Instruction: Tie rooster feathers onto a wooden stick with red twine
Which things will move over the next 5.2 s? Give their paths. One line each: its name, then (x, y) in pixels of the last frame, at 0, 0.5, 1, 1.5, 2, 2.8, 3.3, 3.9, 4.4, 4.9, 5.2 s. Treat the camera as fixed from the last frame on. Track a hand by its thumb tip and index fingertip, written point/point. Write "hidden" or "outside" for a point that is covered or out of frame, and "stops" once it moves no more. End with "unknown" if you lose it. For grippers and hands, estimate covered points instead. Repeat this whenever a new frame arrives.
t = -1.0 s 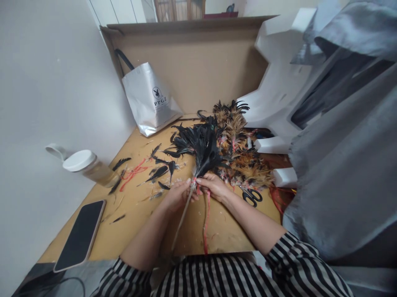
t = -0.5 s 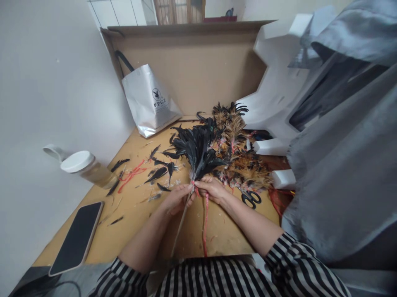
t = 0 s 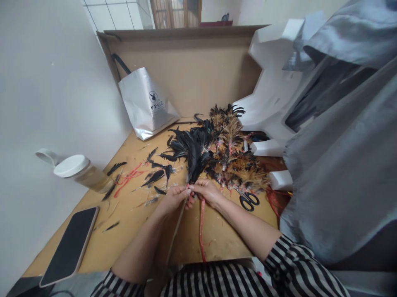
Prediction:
wooden stick with black feather head: (189, 186) (166, 173) (165, 172) (167, 173) (171, 175) (177, 178) (177, 178) (178, 179) (181, 181) (184, 180) (184, 182)
long red twine: (202, 219) (203, 212) (201, 219) (201, 219) (195, 232) stops
brown and black feather tuft: hidden hidden hidden hidden (214, 169) (209, 162) (187, 170) (190, 176) (193, 176) stops
left hand: (192, 190)/(193, 198) (166, 176)/(169, 177) (166, 177)/(170, 176) (168, 178)/(171, 177) (173, 179)/(174, 180) (179, 182)/(181, 184) (181, 182)/(183, 182) (181, 183)/(181, 184) (183, 185)/(185, 185) (184, 184)/(186, 187) (186, 187)/(188, 191)
right hand: (190, 185)/(193, 190) (188, 187)/(186, 193) (185, 194)/(183, 200) (185, 196)/(187, 204) (214, 181)/(215, 181) (210, 174)/(214, 176) (181, 181)/(185, 182) (180, 184)/(184, 187) (185, 183)/(191, 185) (186, 181)/(190, 184) (185, 182)/(194, 185)

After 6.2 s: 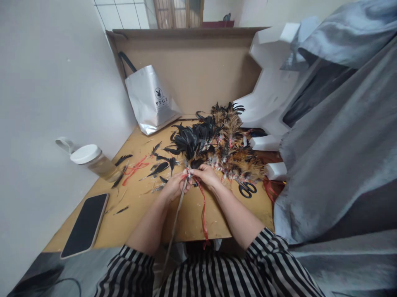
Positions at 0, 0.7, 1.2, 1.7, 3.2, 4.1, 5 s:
long red twine: (203, 208) (202, 209) (200, 215) hidden (211, 205) (202, 204) (202, 204)
brown and black feather tuft: hidden hidden hidden hidden hidden (225, 150) (215, 145)

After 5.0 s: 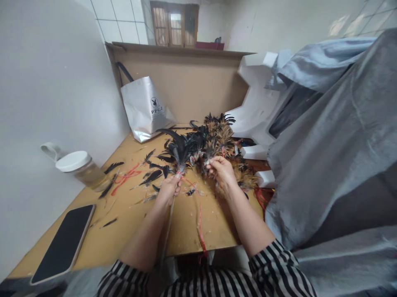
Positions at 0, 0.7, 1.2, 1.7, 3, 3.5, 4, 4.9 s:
long red twine: (199, 212) (199, 212) (199, 212) (199, 212) (200, 219) (203, 222) (204, 220) (200, 217)
brown and black feather tuft: (208, 153) (186, 167) (188, 167) (188, 166) hidden hidden hidden hidden
left hand: (182, 174)/(182, 179) (181, 174)/(181, 182) (183, 175)/(183, 185) (183, 175)/(183, 185) (182, 179)/(184, 182) (180, 181)/(180, 172) (189, 183)/(190, 179) (188, 179)/(186, 189)
right hand: (209, 160)/(212, 162) (181, 176)/(185, 176) (186, 175)/(190, 178) (185, 176)/(187, 181) (185, 179)/(188, 183) (184, 173)/(187, 181) (188, 173)/(192, 180) (186, 176)/(188, 183)

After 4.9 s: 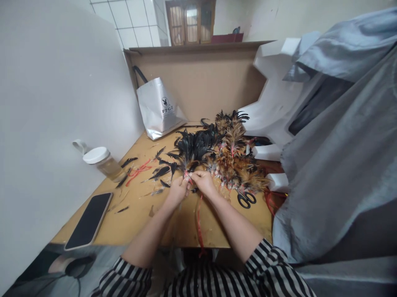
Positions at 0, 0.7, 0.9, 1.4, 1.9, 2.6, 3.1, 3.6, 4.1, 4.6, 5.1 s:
wooden stick with black feather head: (187, 173) (192, 171) (191, 171) (192, 168) (193, 168) (192, 171) (185, 169) (186, 170) (186, 170) (188, 170) (187, 174)
golden brown feather tuft: hidden hidden hidden hidden hidden hidden hidden (233, 171) (234, 167) (203, 160) (193, 164)
right hand: (189, 173)/(192, 180) (194, 170)/(198, 175) (193, 169)/(197, 177) (193, 169)/(193, 174) (194, 170)/(195, 172) (195, 174)/(194, 177) (220, 179)/(220, 181) (230, 181)/(235, 182) (234, 176)/(235, 180) (198, 171)/(201, 173) (188, 173)/(193, 175)

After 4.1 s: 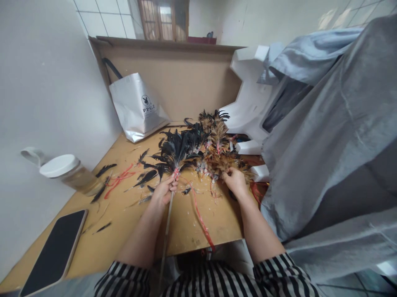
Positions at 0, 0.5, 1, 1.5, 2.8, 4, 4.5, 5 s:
wooden stick with black feather head: (176, 172) (178, 172) (177, 176) (179, 175) (172, 187) (140, 194) (172, 179) (174, 178)
long red twine: (197, 210) (197, 210) (197, 210) (197, 212) (215, 221) (203, 208) (198, 222) (199, 221)
golden brown feather tuft: (223, 164) (194, 160) (184, 165) (183, 165) hidden hidden hidden hidden
left hand: (176, 177)/(177, 173) (178, 176)/(179, 174) (180, 176)/(180, 177) (181, 175)/(181, 178) (171, 194)/(169, 190) (140, 195)/(142, 197) (178, 180)/(174, 180) (179, 177)/(176, 177)
right hand: (223, 173)/(225, 176) (190, 172)/(194, 174) (179, 175)/(184, 176) (179, 175)/(186, 176) (182, 188)/(182, 193) (220, 211)/(218, 211) (175, 180)/(175, 183) (177, 178)/(178, 183)

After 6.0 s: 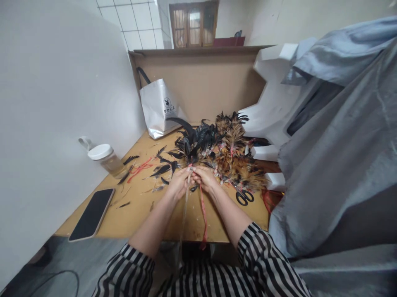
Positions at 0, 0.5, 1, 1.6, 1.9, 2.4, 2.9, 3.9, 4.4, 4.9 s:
long red twine: (203, 210) (204, 201) (203, 199) (200, 201) (200, 201) (200, 201) (200, 201) (200, 201) (200, 203) (202, 208)
brown and black feather tuft: hidden hidden hidden (225, 168) (228, 168) (212, 160) (196, 159) (193, 160) hidden hidden
right hand: (192, 168)/(194, 172) (194, 168)/(196, 173) (190, 168)/(190, 173) (221, 178)/(227, 180) (226, 179)/(230, 181) (211, 167)/(216, 172) (191, 167)/(195, 171) (190, 167)/(195, 172) (189, 171)/(191, 174) (189, 170)/(195, 176)

